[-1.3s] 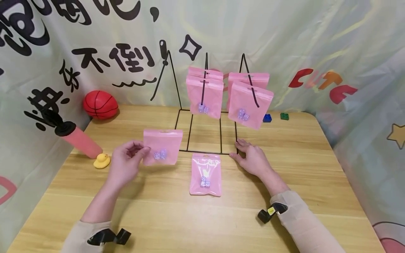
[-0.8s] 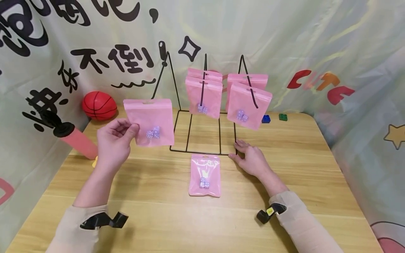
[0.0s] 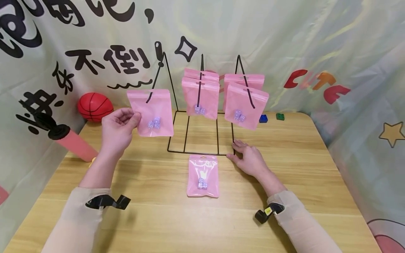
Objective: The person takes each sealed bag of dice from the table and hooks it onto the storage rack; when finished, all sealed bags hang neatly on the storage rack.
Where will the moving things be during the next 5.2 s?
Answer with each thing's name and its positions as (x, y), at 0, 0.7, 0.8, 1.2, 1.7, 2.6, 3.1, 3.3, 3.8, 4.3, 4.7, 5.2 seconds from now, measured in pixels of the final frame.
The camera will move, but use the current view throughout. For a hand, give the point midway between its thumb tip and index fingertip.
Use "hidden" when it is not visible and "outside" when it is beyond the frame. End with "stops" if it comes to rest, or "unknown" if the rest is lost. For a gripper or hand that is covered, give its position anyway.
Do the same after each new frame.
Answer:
pink sealed bag of dice: (152, 113) (161, 98) (162, 95) (164, 89) (163, 86) stops
pink sealed bag of dice: (203, 176) (203, 176) (203, 176) (203, 176) (203, 176) (203, 176) (203, 176) (203, 176) (203, 176) (203, 175) (200, 169) (181, 145)
left hand: (143, 114) (149, 99) (150, 96) (152, 91) (151, 89) (154, 129) (175, 156) (182, 162) (191, 171) (192, 172) (188, 167) (167, 145)

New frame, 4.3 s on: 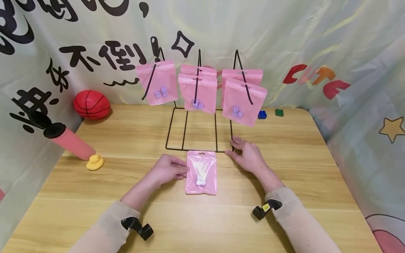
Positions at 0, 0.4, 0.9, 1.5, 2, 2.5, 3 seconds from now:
pink sealed bag of dice: (201, 173) (198, 167) (178, 142) (148, 123) (149, 119) (154, 109) (157, 96)
left hand: (191, 170) (187, 164) (164, 143) (134, 125) (136, 119) (141, 107) (145, 96)

